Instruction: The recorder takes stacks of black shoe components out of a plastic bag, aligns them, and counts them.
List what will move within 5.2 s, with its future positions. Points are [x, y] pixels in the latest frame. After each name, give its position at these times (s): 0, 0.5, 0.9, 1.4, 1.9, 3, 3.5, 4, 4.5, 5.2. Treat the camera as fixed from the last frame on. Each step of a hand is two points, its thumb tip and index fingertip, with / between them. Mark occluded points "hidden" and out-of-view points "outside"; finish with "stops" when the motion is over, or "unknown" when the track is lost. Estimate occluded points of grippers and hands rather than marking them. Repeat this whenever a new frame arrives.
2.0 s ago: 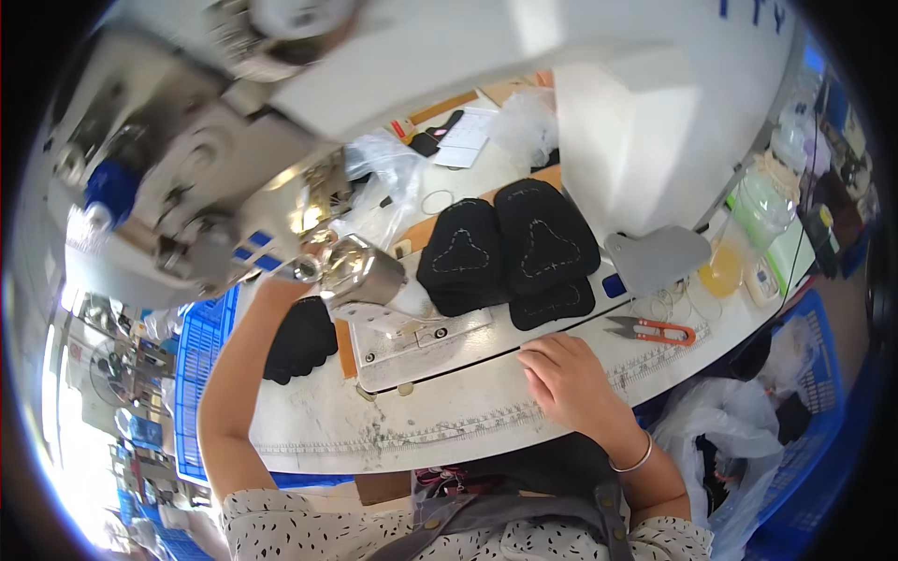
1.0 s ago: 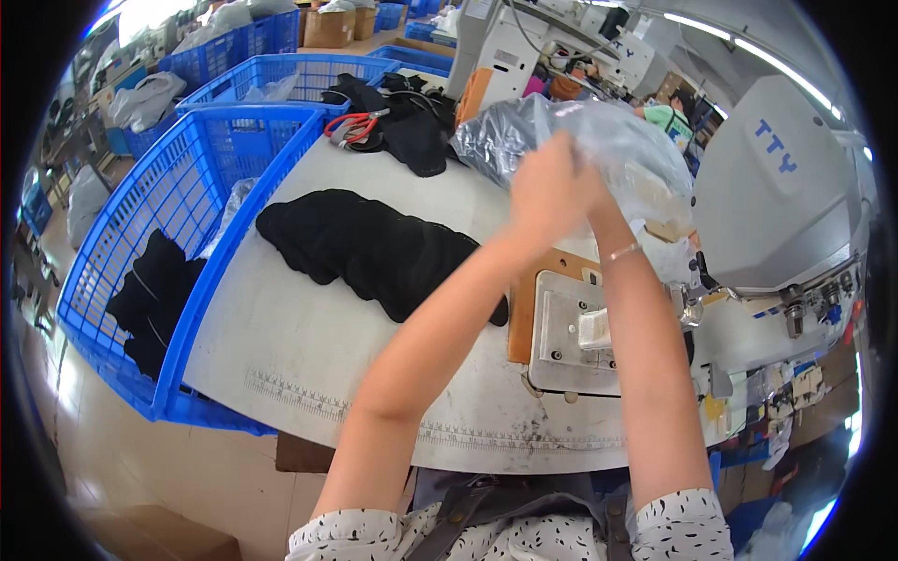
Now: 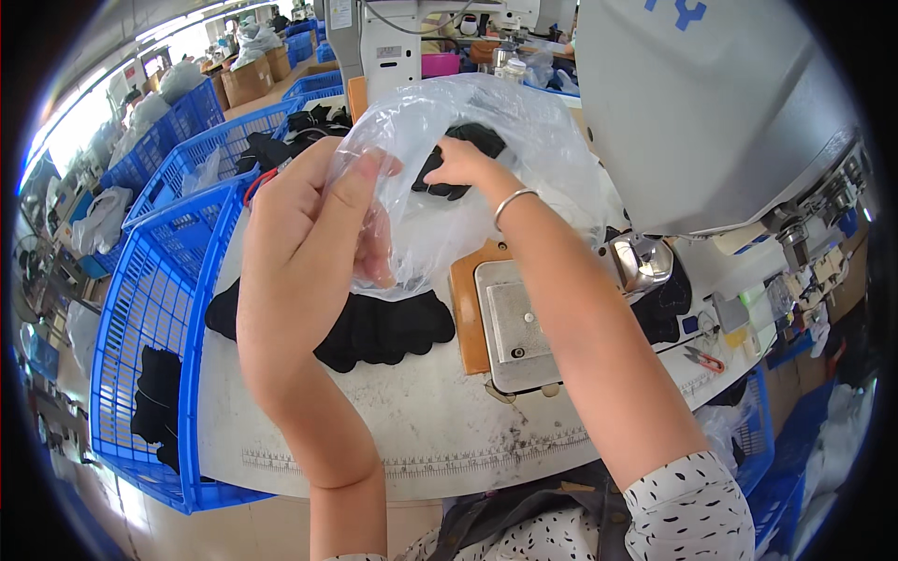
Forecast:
clear plastic bag: [484, 175] [465, 170] [452, 167] [473, 165] [475, 173] [493, 193] [477, 221] stops
stack of black shoe components: hidden hidden hidden hidden [460, 182] [500, 391] [516, 407] [518, 409] [516, 412] [510, 425]
pale rubber band: hidden hidden hidden hidden [456, 184] [527, 393] [532, 410] [534, 417] [527, 430] [522, 435]
left hand: [369, 159]/[392, 180] [366, 161]/[387, 181] [357, 151]/[376, 168] [364, 152]/[383, 170] [377, 156]/[384, 176] [467, 216]/[351, 100] [523, 460]/[514, 337] [527, 448]/[504, 343] [519, 453]/[517, 347] [505, 488]/[502, 345]
right hand: [432, 181]/[435, 153] [428, 195]/[421, 155] [418, 193]/[414, 148] [427, 156]/[426, 126] [471, 206]/[468, 166] [517, 437]/[483, 349] [523, 452]/[534, 353] [547, 435]/[534, 385] [536, 419]/[538, 414] [532, 369]/[531, 367]

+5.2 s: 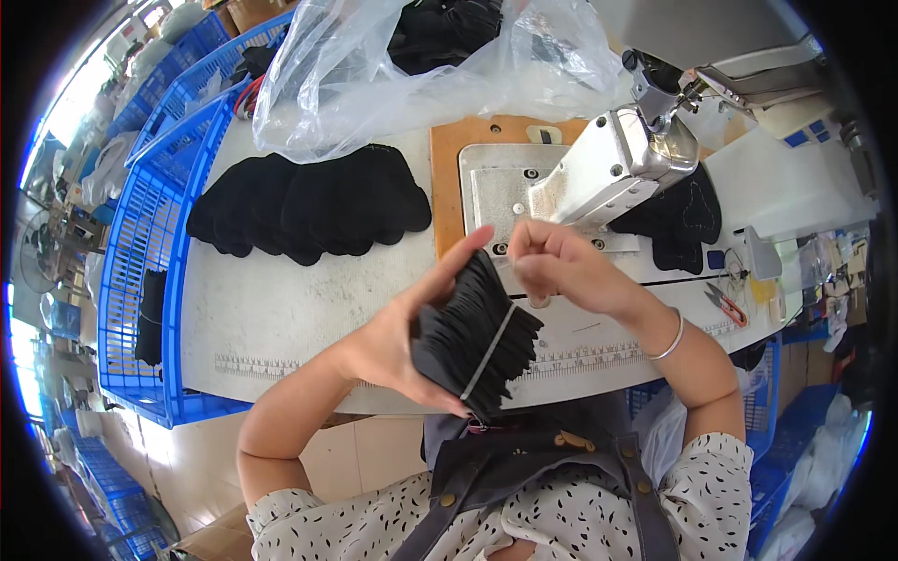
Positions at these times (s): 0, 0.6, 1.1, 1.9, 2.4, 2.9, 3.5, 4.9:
stack of black shoe components: [474, 337] [458, 319] [427, 265] [463, 314] [464, 327] [481, 335] [484, 343] [490, 352]
pale rubber band: [488, 352] [464, 324] [508, 315] [742, 301] [753, 310] hidden hidden hidden
left hand: [459, 417]/[477, 236] [439, 385]/[459, 235] [446, 336]/[405, 190] [459, 367]/[445, 237] [473, 377]/[434, 261] [498, 385]/[445, 273] [497, 388]/[438, 277] [512, 389]/[449, 296]
right hand: [513, 271]/[514, 269] [486, 298]/[491, 307] [492, 332]/[499, 333] [755, 276]/[748, 275] [755, 304]/[760, 290] [475, 398]/[506, 273] [477, 413]/[497, 280] [469, 427]/[488, 298]

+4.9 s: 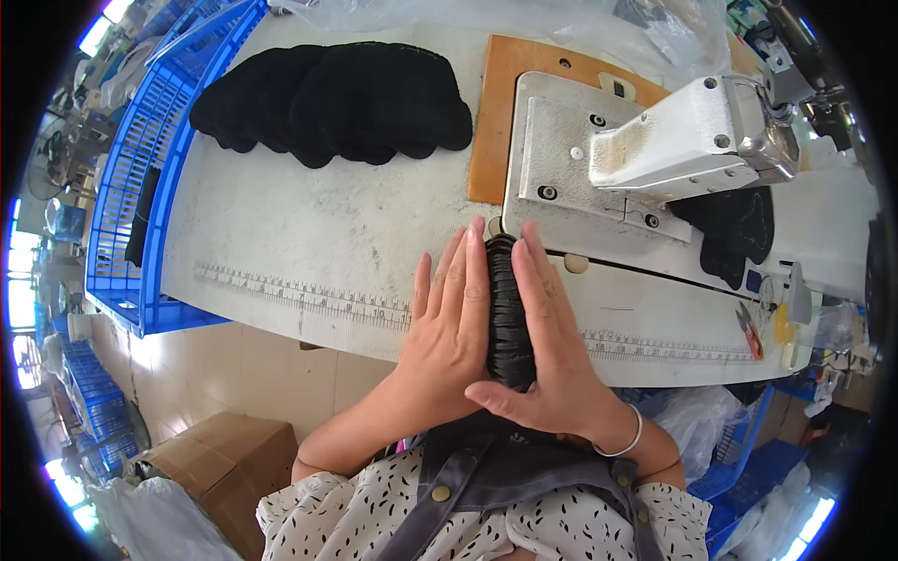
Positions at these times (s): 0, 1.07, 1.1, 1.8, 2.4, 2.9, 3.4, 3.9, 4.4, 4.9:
stack of black shoe components: [509, 311] [513, 308] [513, 311] [510, 317] [508, 313] [515, 297] [513, 300] [506, 318] [506, 346] [516, 344]
left hand: [520, 359]/[476, 233] [523, 360]/[485, 229] [524, 360]/[489, 232] [520, 360]/[472, 253] [511, 346]/[479, 247] [508, 345]/[492, 225] [483, 357]/[488, 235] [472, 395]/[501, 307] [395, 340]/[524, 313] [400, 358]/[545, 291]
right hand: [464, 396]/[523, 247] [511, 350]/[555, 223] [495, 360]/[542, 232] [474, 373]/[524, 232] [453, 378]/[525, 219] [498, 373]/[528, 239] [515, 379]/[554, 309] [523, 403]/[590, 261] [545, 404]/[602, 271] [592, 345]/[606, 336]

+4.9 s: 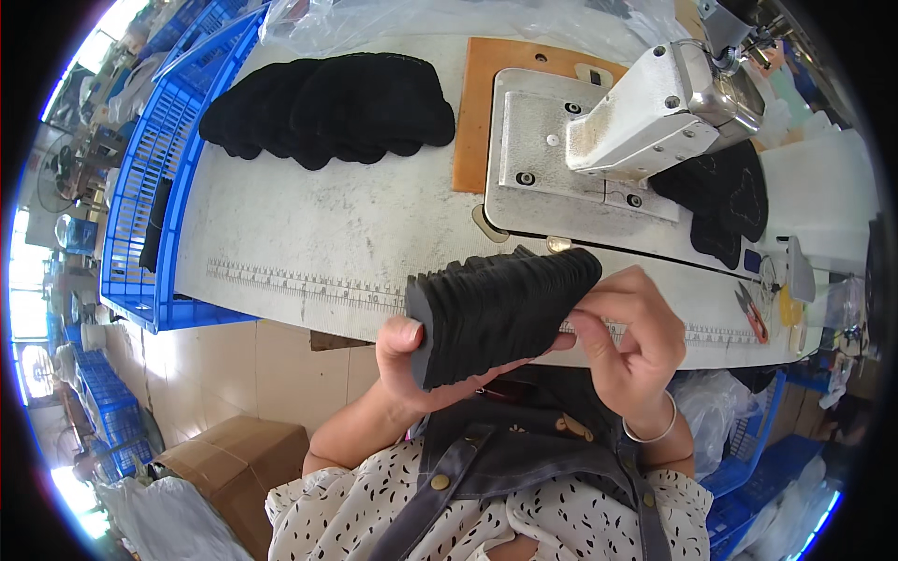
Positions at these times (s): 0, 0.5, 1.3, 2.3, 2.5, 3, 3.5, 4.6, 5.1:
stack of black shoe components: [494, 317] [478, 335] [499, 342] [495, 343] [493, 343] [496, 342] [498, 356] stops
left hand: [379, 324]/[525, 269] [410, 322]/[503, 291] [378, 331]/[512, 276] [365, 294]/[512, 275] [375, 304]/[520, 280] [374, 302]/[523, 274] [392, 343]/[533, 290] [397, 332]/[535, 286] [385, 333]/[540, 292]
right hand: [572, 319]/[584, 308] [588, 407]/[610, 314] [556, 378]/[596, 281] [582, 353]/[591, 361] [572, 363]/[592, 361] [591, 383]/[593, 358] [577, 369]/[592, 343] [565, 380]/[593, 370] [571, 397]/[581, 374]

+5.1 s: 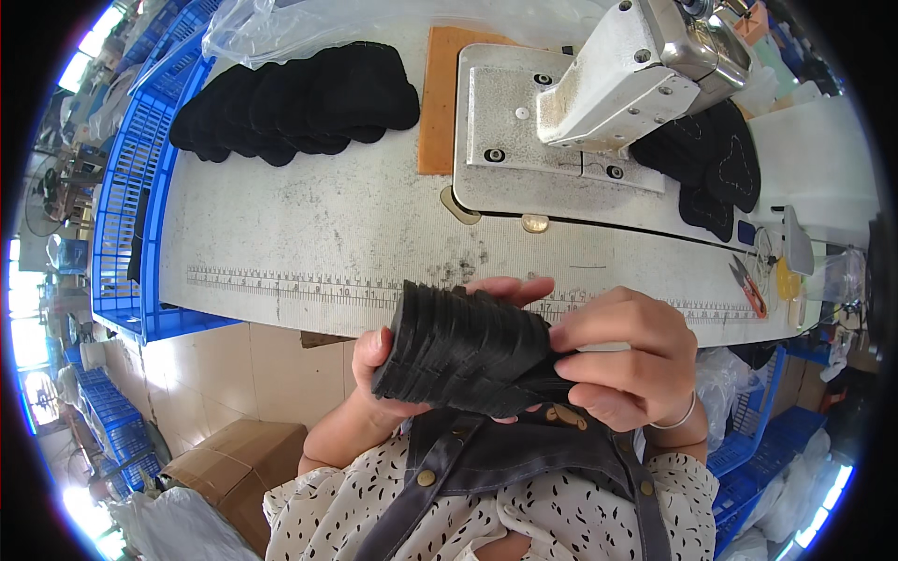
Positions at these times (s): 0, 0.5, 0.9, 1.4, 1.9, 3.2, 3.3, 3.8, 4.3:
left hand: [347, 328]/[515, 275] [345, 327]/[517, 279] [361, 335]/[517, 282] [354, 327]/[520, 280] [360, 324]/[518, 277] [382, 333]/[523, 291] stops
right hand: [552, 387]/[559, 363] [545, 366]/[546, 343] [546, 364]/[563, 351] [546, 366]/[565, 351] [550, 371]/[569, 355] [550, 374]/[537, 335] [550, 371]/[534, 336] [556, 372]/[531, 351] [557, 366]/[532, 348]

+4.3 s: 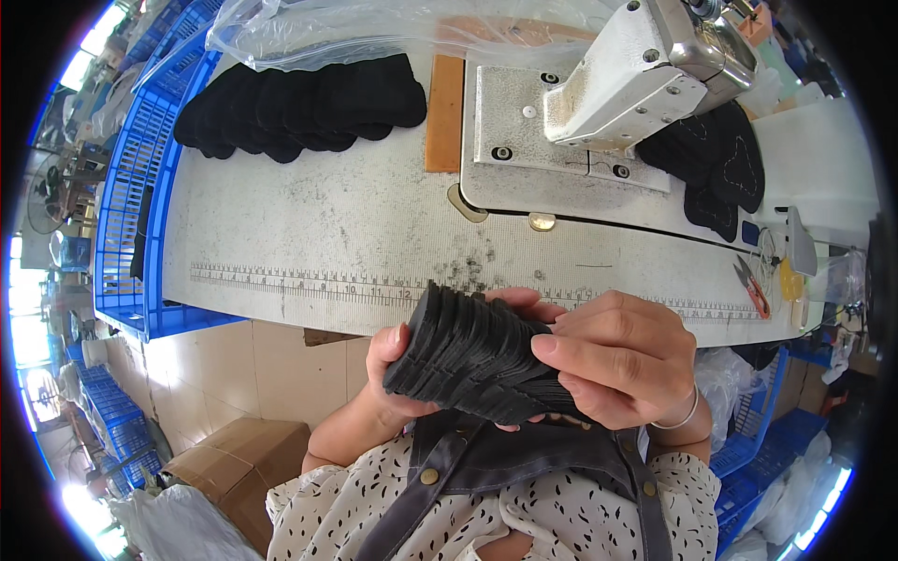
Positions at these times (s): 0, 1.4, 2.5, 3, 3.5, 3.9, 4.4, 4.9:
left hand: [390, 331]/[531, 291] [376, 323]/[531, 290] [401, 342]/[527, 295] [407, 349]/[518, 302] [409, 346]/[521, 300] [410, 350]/[523, 300] [408, 348]/[526, 300] [408, 343]/[516, 300]
right hand: [564, 364]/[540, 345] [564, 367]/[553, 348] [554, 366]/[556, 348] [549, 379]/[559, 359] [543, 382]/[556, 364] [542, 385]/[557, 366] [547, 391]/[548, 371] [547, 393]/[558, 373]

